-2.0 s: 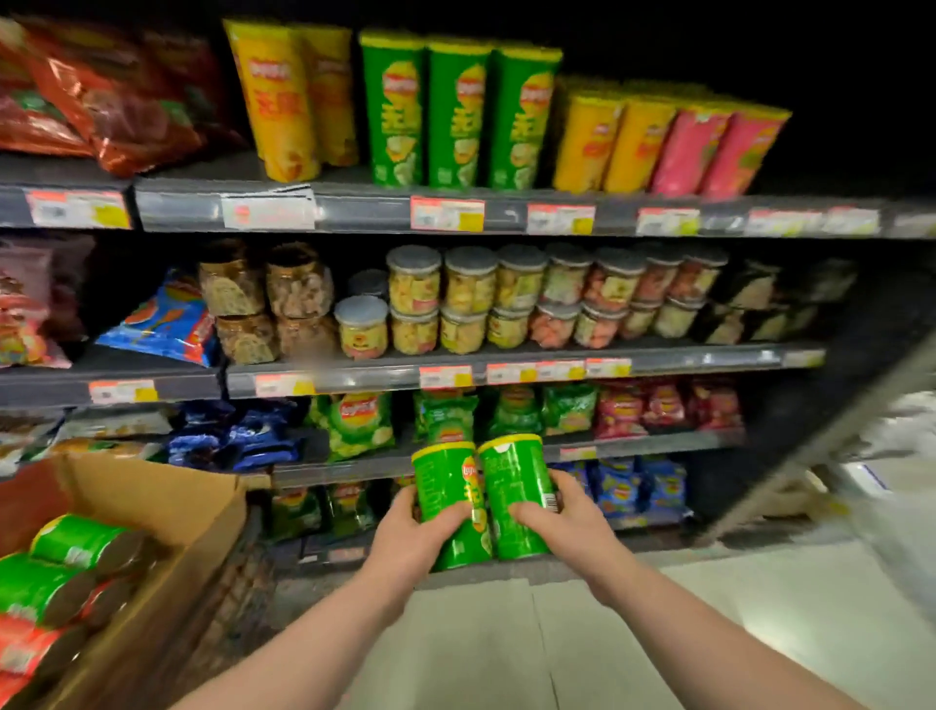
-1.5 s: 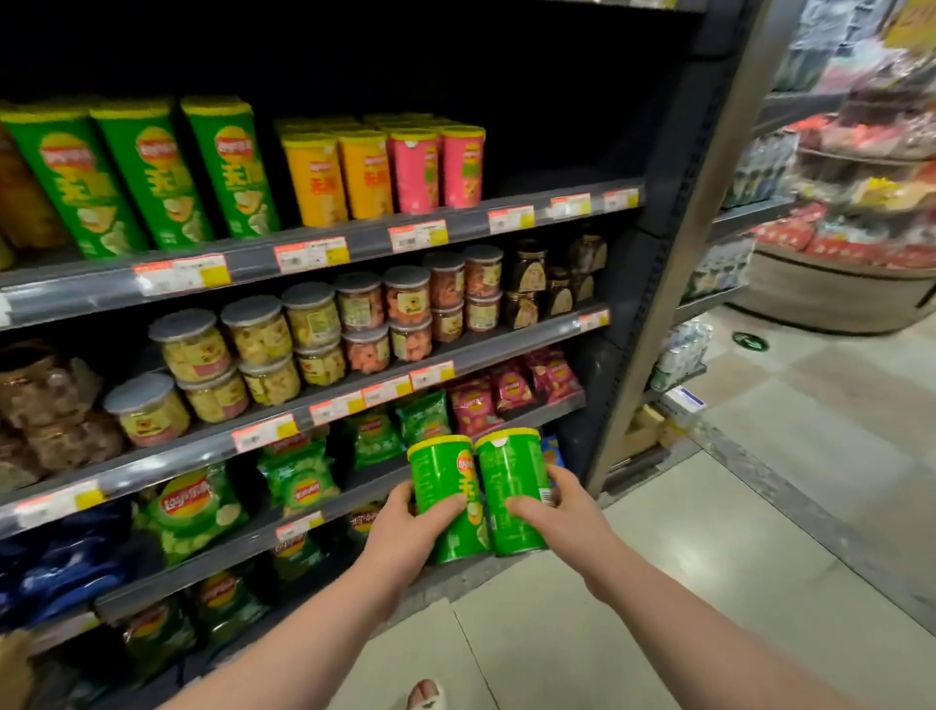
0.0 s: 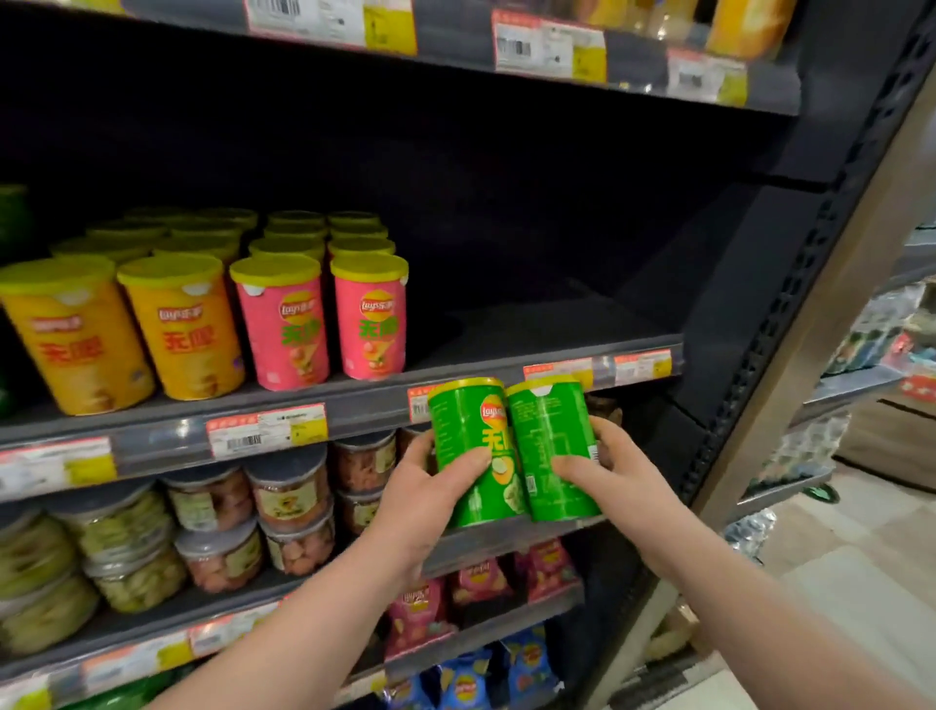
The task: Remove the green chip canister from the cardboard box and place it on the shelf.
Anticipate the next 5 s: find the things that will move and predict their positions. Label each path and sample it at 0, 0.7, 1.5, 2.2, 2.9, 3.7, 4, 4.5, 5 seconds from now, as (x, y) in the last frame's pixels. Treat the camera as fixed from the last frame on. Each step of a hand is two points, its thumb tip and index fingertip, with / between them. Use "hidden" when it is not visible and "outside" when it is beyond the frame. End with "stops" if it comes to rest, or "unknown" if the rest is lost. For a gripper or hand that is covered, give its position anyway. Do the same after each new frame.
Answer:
green chip canister: (554, 448) (501, 283) (451, 281) (435, 277) (425, 264) (434, 268) stops
green chip canister: (477, 451) (479, 355) (479, 349) (472, 352) (478, 342) (495, 277) (481, 275) stops
left hand: (486, 447)/(465, 425) (478, 357)/(458, 338) (498, 352)/(448, 335) (492, 362)/(439, 339) (487, 358)/(452, 330) (509, 388)/(479, 341) (503, 386)/(478, 338) (505, 385)/(481, 335) (507, 386)/(484, 332)
right hand: (550, 459)/(564, 418) (495, 297)/(495, 270) (444, 321)/(452, 284) (430, 318)/(440, 278) (428, 296)/(443, 260) (486, 296)/(487, 268) (477, 305)/(480, 273) (474, 300)/(480, 268) (486, 313)/(491, 281)

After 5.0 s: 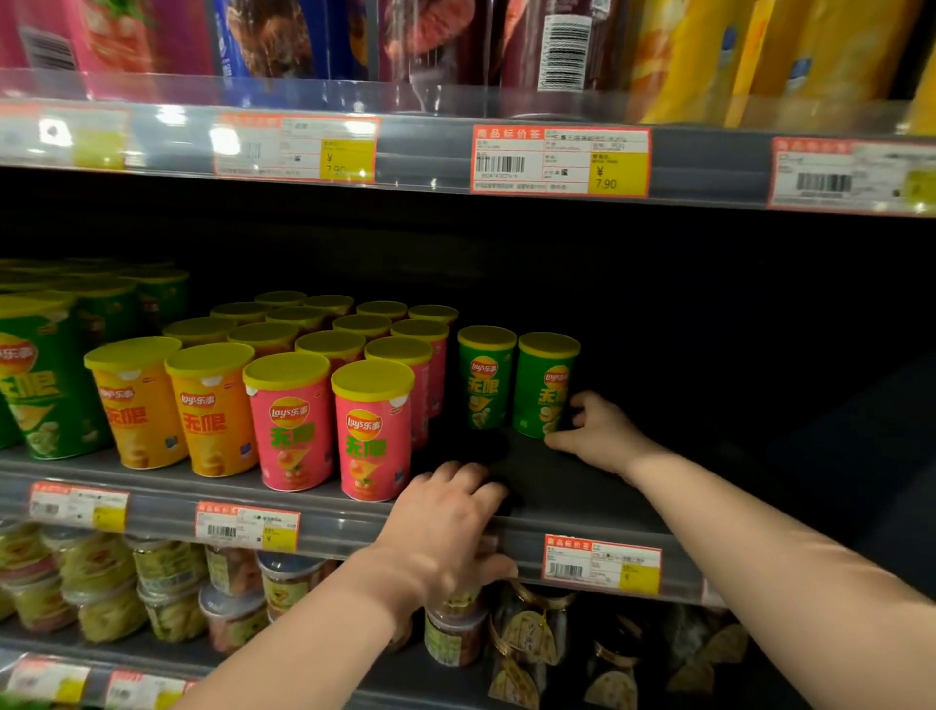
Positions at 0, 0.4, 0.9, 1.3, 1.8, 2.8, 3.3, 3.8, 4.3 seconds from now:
left hand: (521, 552)/(517, 468) (518, 546)/(505, 478) (429, 648)/(409, 594) outside outside outside outside outside outside
right hand: (543, 439)/(567, 399) (512, 485)/(510, 449) (408, 643)/(392, 609) outside outside outside outside outside outside

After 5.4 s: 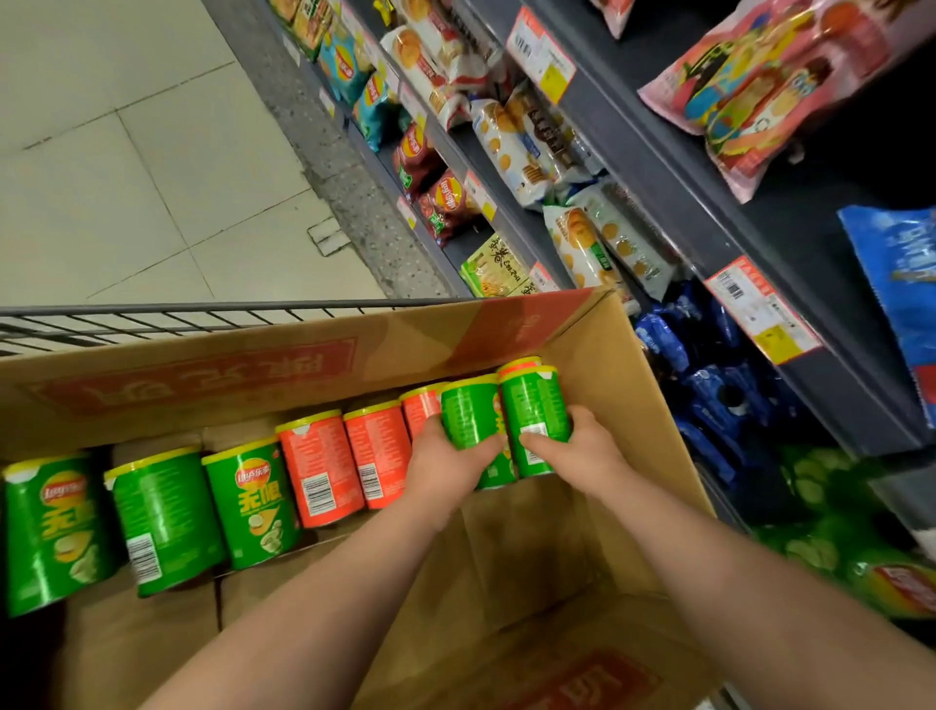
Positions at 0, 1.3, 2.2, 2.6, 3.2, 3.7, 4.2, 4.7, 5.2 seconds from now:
green chip canister: (535, 420) outside hidden hidden hidden hidden hidden hidden hidden
green chip canister: (477, 429) outside hidden hidden hidden hidden hidden hidden hidden
left hand: (501, 437)/(464, 422) outside unknown
right hand: (523, 433)/(552, 414) outside unknown

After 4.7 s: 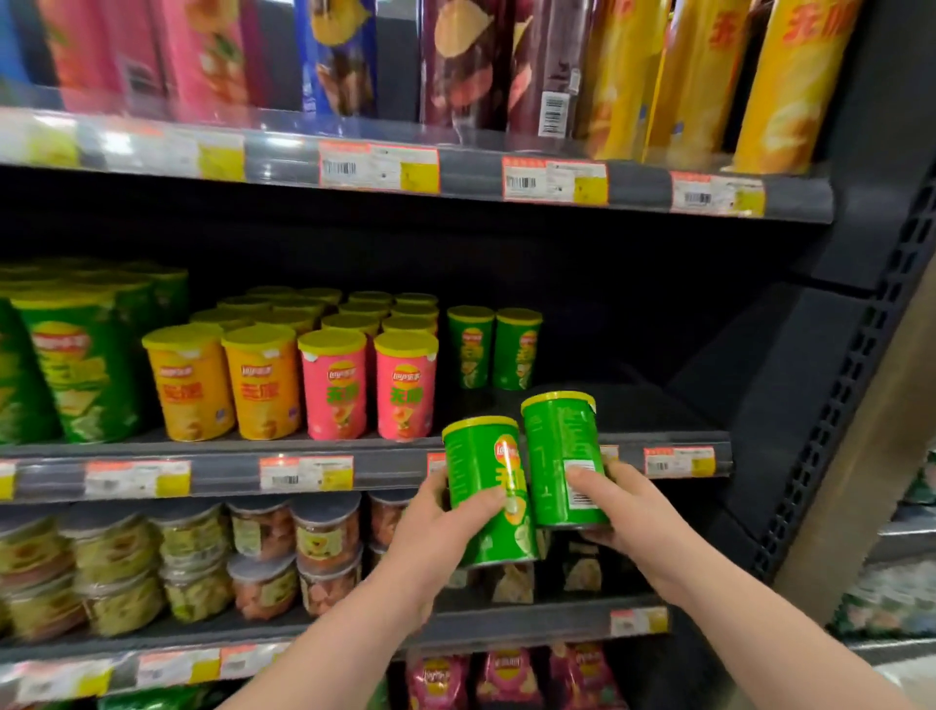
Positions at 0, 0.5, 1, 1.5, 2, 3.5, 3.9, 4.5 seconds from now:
green chip canister: (565, 458) (556, 389) (545, 380) (529, 370) (528, 373) (520, 357) (518, 355) (522, 347)
green chip canister: (490, 490) (466, 440) (488, 408) (502, 389) (505, 382) (508, 371) (506, 372) (504, 364)
left hand: (503, 487)/(484, 471) (481, 441)/(462, 420) (496, 413)/(471, 385) (513, 390)/(484, 371) (516, 392)/(491, 369) (518, 380)/(488, 360) (518, 380)/(488, 360) (514, 374)/(491, 349)
right hand: (562, 469)/(559, 463) (541, 391)/(550, 391) (530, 389)/(554, 364) (516, 383)/(553, 352) (530, 398)/(548, 363) (515, 384)/(534, 354) (520, 379)/(534, 351) (527, 342)/(528, 341)

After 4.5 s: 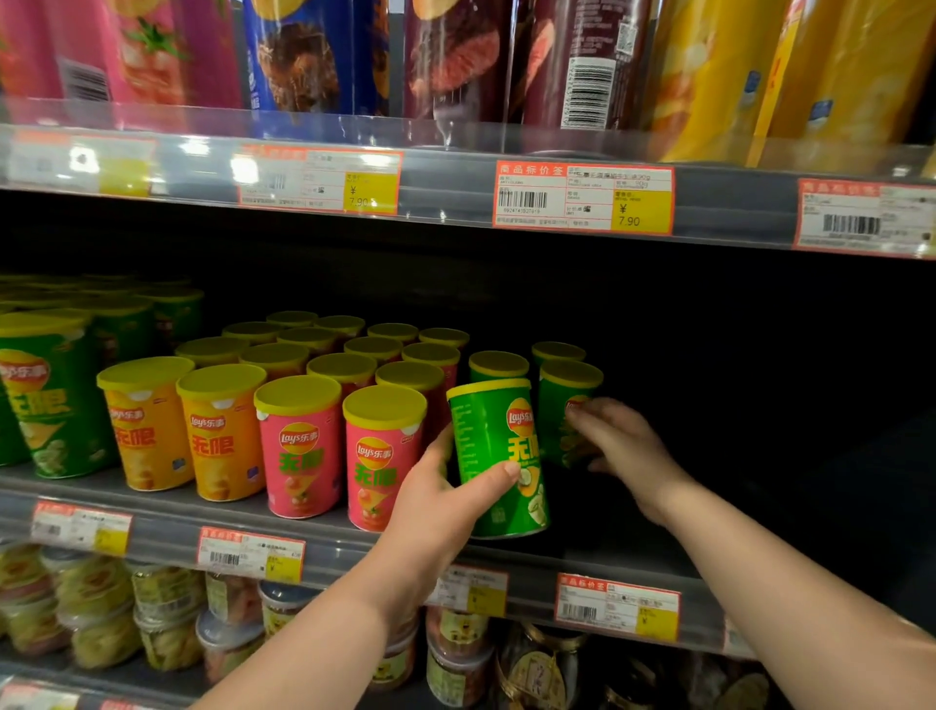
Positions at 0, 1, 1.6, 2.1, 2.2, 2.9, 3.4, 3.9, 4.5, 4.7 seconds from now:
green chip canister: (499, 458) (497, 434) (494, 431) (493, 428) (494, 427) (493, 428) (493, 428) (493, 428) hidden hidden
left hand: (519, 470)/(491, 428) (486, 580)/(489, 538) (477, 618)/(475, 578) (480, 564)/(492, 524) (479, 564)/(490, 523) (461, 591)/(484, 523) outside/(419, 704) outside unknown
right hand: (560, 414)/(564, 411) (484, 481)/(521, 436) (483, 476)/(521, 443) (486, 469)/(516, 439) (487, 469)/(515, 438) (493, 544)/(514, 500) outside/(483, 669) outside outside unknown

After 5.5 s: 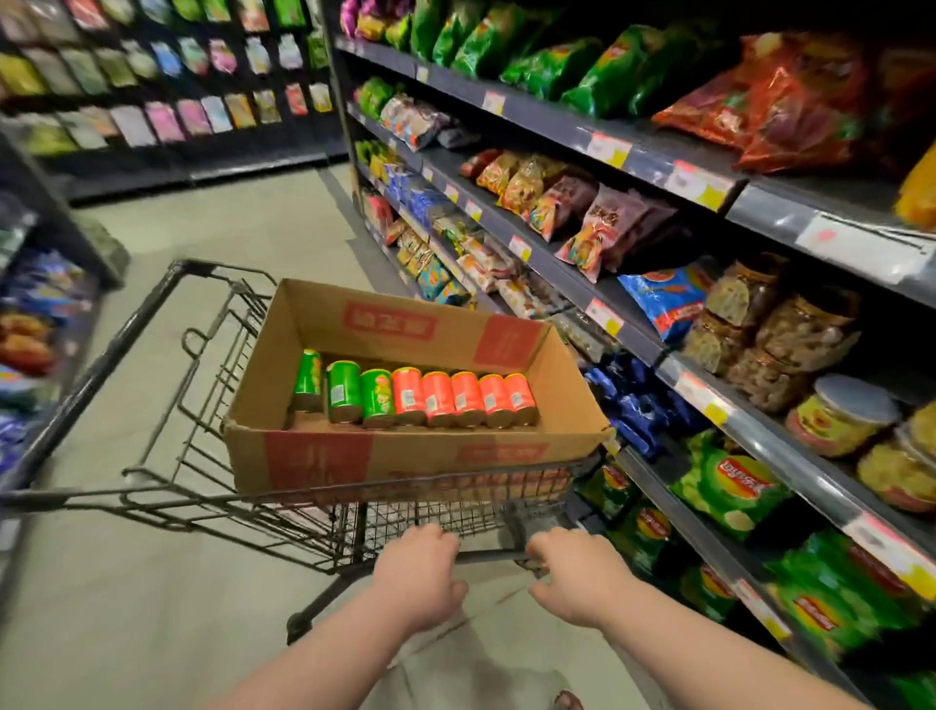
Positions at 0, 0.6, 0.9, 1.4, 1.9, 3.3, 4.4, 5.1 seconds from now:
green chip canister: (344, 391) (344, 391) (344, 391) (344, 391) (346, 384) (414, 375) (812, 693) hidden
green chip canister: (377, 397) (377, 397) (377, 397) (377, 397) (377, 392) (446, 378) outside hidden
left hand: (465, 577)/(453, 545) (454, 433)/(438, 413) (411, 398)/(401, 382) (362, 395)/(346, 376) (369, 395)/(334, 371) (425, 382)/(397, 358) outside/(813, 603) unknown
right hand: (530, 576)/(527, 546) (491, 422)/(485, 408) (451, 400)/(451, 388) (402, 397)/(406, 391) (375, 403)/(392, 391) (437, 385)/(465, 374) outside unknown

